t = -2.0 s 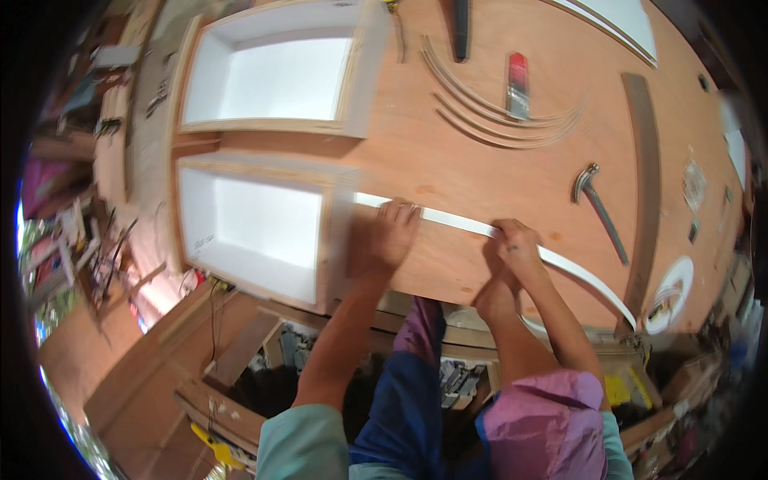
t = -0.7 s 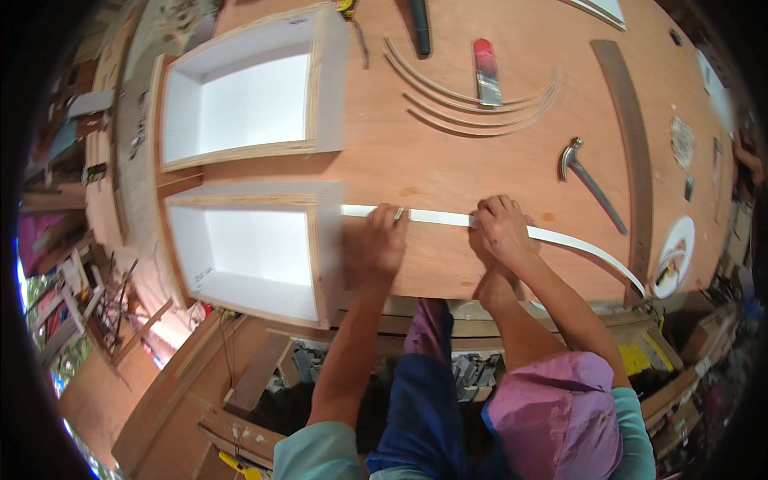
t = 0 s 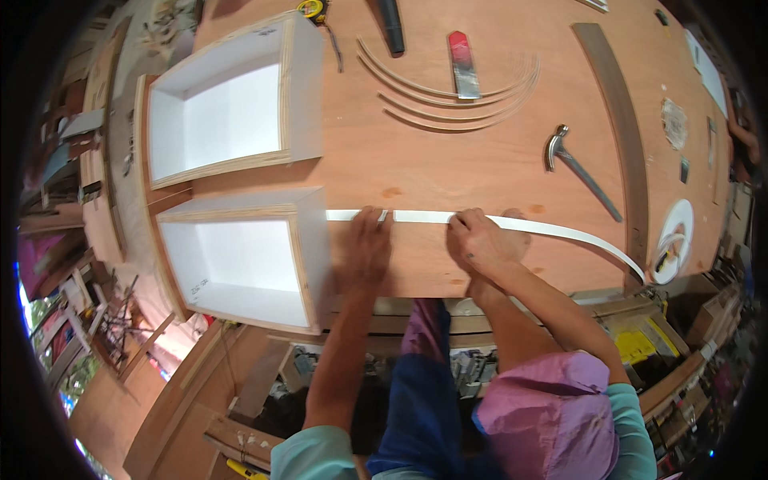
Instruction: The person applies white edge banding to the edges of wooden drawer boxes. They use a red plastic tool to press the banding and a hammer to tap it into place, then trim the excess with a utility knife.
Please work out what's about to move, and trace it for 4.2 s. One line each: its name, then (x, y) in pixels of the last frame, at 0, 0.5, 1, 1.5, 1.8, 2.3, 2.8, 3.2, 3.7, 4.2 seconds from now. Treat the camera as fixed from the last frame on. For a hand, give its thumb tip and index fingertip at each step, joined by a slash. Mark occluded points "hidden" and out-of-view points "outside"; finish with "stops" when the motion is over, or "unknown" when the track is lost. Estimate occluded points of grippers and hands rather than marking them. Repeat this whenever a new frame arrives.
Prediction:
red-handled steel blade: (463, 66) (463, 66) (463, 66) (462, 66) (478, 66) (525, 191) (507, 212) (484, 236) (474, 233) (467, 229)
long white edge banding strip: (534, 227) (526, 227) (537, 228) (540, 231) (537, 230) (518, 224) (566, 232) (545, 226) (537, 225) (536, 225)
left hand: (385, 232)/(391, 212) (413, 216)/(390, 210) (422, 224)/(368, 218) (430, 225)/(371, 222) (431, 221)/(379, 220) (429, 217)/(372, 218) (427, 216)/(366, 213) (427, 217)/(378, 218) stops
right hand: (464, 236)/(462, 225) (457, 235)/(459, 226) (451, 240)/(456, 234) (464, 76)/(478, 75) (463, 58)/(483, 56) (532, 188)/(536, 183) (517, 226)/(521, 218) (499, 249)/(498, 235) (493, 242)/(490, 231) (480, 243)/(480, 237)

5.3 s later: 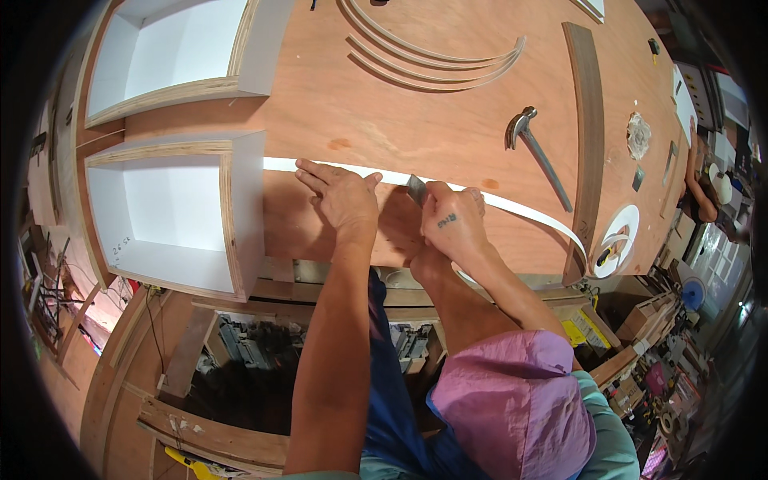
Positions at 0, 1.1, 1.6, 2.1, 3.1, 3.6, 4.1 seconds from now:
red-handled steel blade: (419, 192) (412, 185) (425, 203) (425, 201) (422, 200) (411, 200) (401, 166)
claw hammer: (540, 156) (540, 156) (531, 143) (496, 249) (482, 270) (496, 164) (539, 151)
left hand: (375, 177)/(314, 167) (423, 207)/(416, 179) (422, 201)/(415, 176) (417, 215)/(411, 177) (417, 209)/(411, 173) (414, 197)/(405, 181) (411, 162)/(401, 163)
right hand: (431, 200)/(430, 201) (412, 193)/(425, 195) (532, 149)/(540, 138) (509, 254)/(503, 245) (487, 266)/(490, 252) (506, 184)/(510, 175) (485, 190)/(490, 167)

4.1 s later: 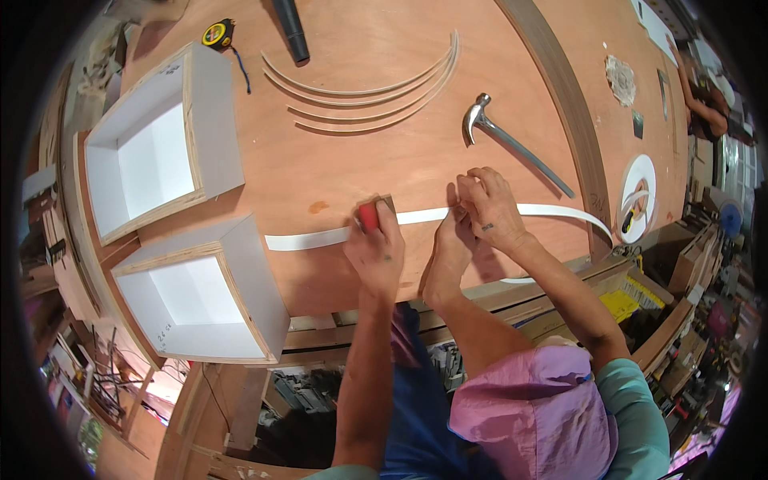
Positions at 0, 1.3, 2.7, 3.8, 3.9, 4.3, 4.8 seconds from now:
red-handled steel blade: (373, 212) (320, 167) stops
long white edge banding strip: (528, 210) (493, 209) (449, 215) (424, 223) (423, 224) (418, 221) (483, 216)
short white edge banding piece: (318, 239) (341, 164) (346, 226) (337, 245) (337, 246) (320, 254) (354, 229)
short white edge banding piece: hidden (334, 145) (320, 166) stops
left hand: (383, 204)/(376, 206) (312, 186)/(316, 166) (335, 258)/(324, 242) (315, 270)/(314, 250) (317, 271)/(315, 254) (327, 264)/(314, 241) (333, 266)/(306, 241)
right hand: (473, 200)/(469, 176) (510, 221)/(504, 205) (378, 218)/(377, 214) (441, 225)/(439, 212) (441, 236)/(439, 220) (346, 245)/(336, 234) (405, 219)/(399, 218)

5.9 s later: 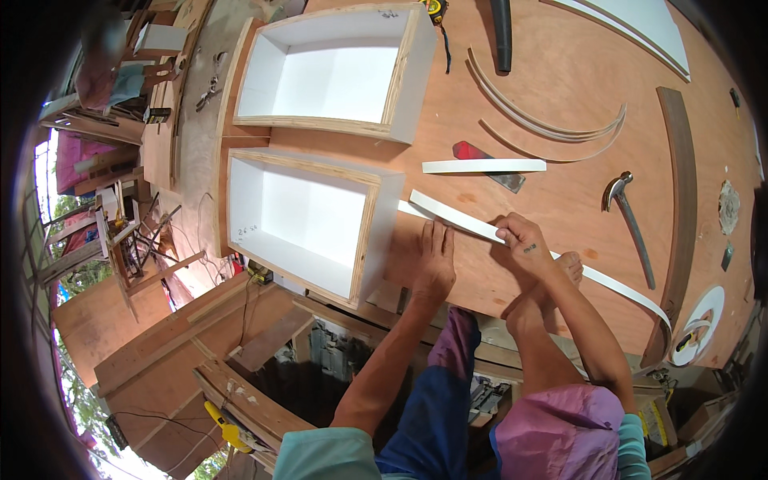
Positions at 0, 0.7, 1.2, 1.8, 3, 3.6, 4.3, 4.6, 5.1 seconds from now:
left hand: (444, 257)/(441, 225) (437, 229)/(433, 211) (431, 227)/(434, 213) (426, 222)/(427, 207) (416, 221)/(417, 206) (412, 224)/(416, 207) (460, 240)/(455, 221) (439, 233)/(444, 215) (445, 237)/(451, 220)
right hand: (498, 232)/(496, 230) (508, 241)/(507, 236) (493, 236)/(496, 228) (516, 255)/(513, 240) (474, 268)/(471, 243) (494, 247)/(495, 238) (491, 250)/(495, 245) stops

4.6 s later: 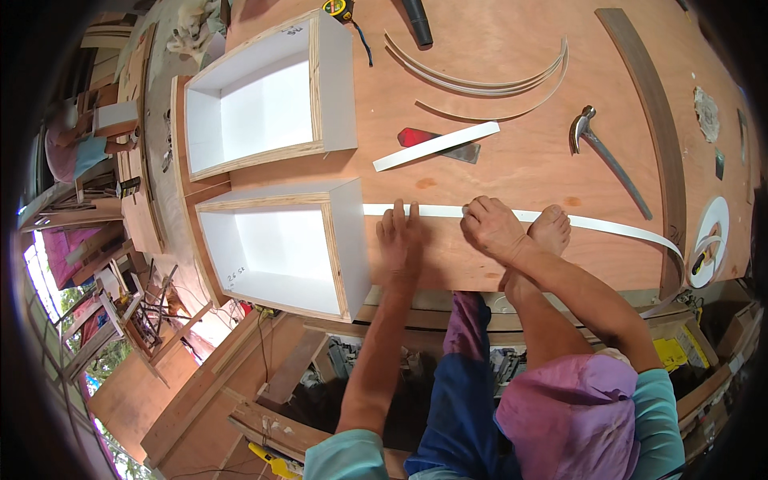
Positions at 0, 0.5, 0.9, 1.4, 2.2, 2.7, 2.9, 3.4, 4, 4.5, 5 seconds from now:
red-handled steel blade: (439, 145) (439, 145) (439, 145) (439, 145) (439, 145) (439, 146) (466, 168) (553, 192) (565, 198) (555, 202) (556, 203)
long white edge banding strip: (576, 221) (575, 220) (577, 220) (587, 222) (578, 221) (585, 221) (600, 225) (603, 225) (611, 227) stops
short white edge banding piece: (426, 210) (427, 210) (428, 211) (443, 210) (428, 210) stops
left hand: (414, 224)/(413, 205) (421, 226)/(422, 208) (428, 229)/(429, 207) (459, 207)/(426, 212) (464, 212)/(440, 218) (465, 211)/(443, 213) (462, 212)/(444, 218) (467, 210)/(451, 217) stops
right hand: (471, 226)/(473, 220) (468, 226)/(472, 221) (471, 227)/(473, 224) (524, 216)/(527, 210) (466, 173)/(462, 167) (455, 156)/(454, 144) (479, 180)/(473, 173) (550, 193)/(548, 177) (582, 204)/(572, 186) (554, 230)/(548, 204) (562, 226)/(562, 211)

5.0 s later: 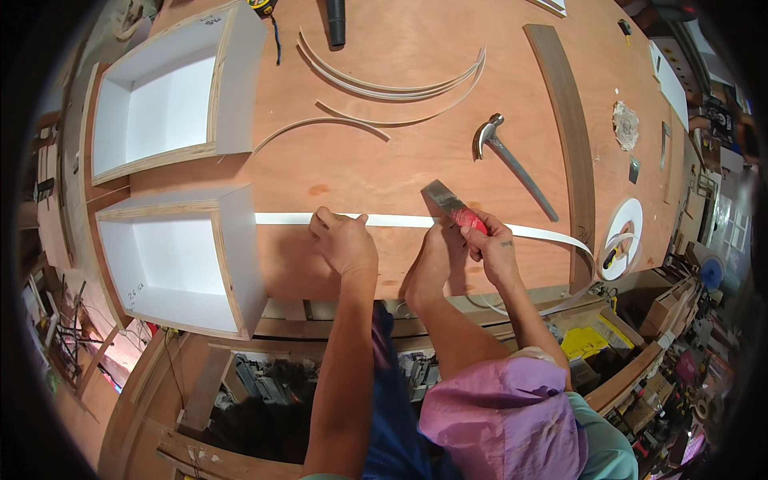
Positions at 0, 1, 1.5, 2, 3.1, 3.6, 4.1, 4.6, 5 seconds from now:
red-handled steel blade: (456, 209) (395, 229) (404, 232) (399, 228) (407, 232) stops
claw hammer: (516, 166) (516, 166) (516, 166) (516, 166) (516, 166) (507, 151) (469, 275) (465, 296) (470, 295)
long white edge banding strip: (516, 230) (468, 228) (468, 229) stops
left hand: (360, 218)/(350, 229) (366, 216)/(347, 221) (368, 216)/(352, 223) (376, 232)/(348, 209) (407, 239)/(398, 231) (404, 233)/(397, 232) (404, 234)/(397, 230) (405, 239)/(398, 232) (408, 241)/(400, 232)
right hand: (463, 231)/(463, 217) (408, 242)/(407, 232) (423, 240)/(418, 228) (416, 243)/(413, 234) (416, 246)/(418, 221) (513, 173)/(522, 166) (487, 297)/(493, 279) (476, 299)/(484, 279) (478, 302)/(484, 282)

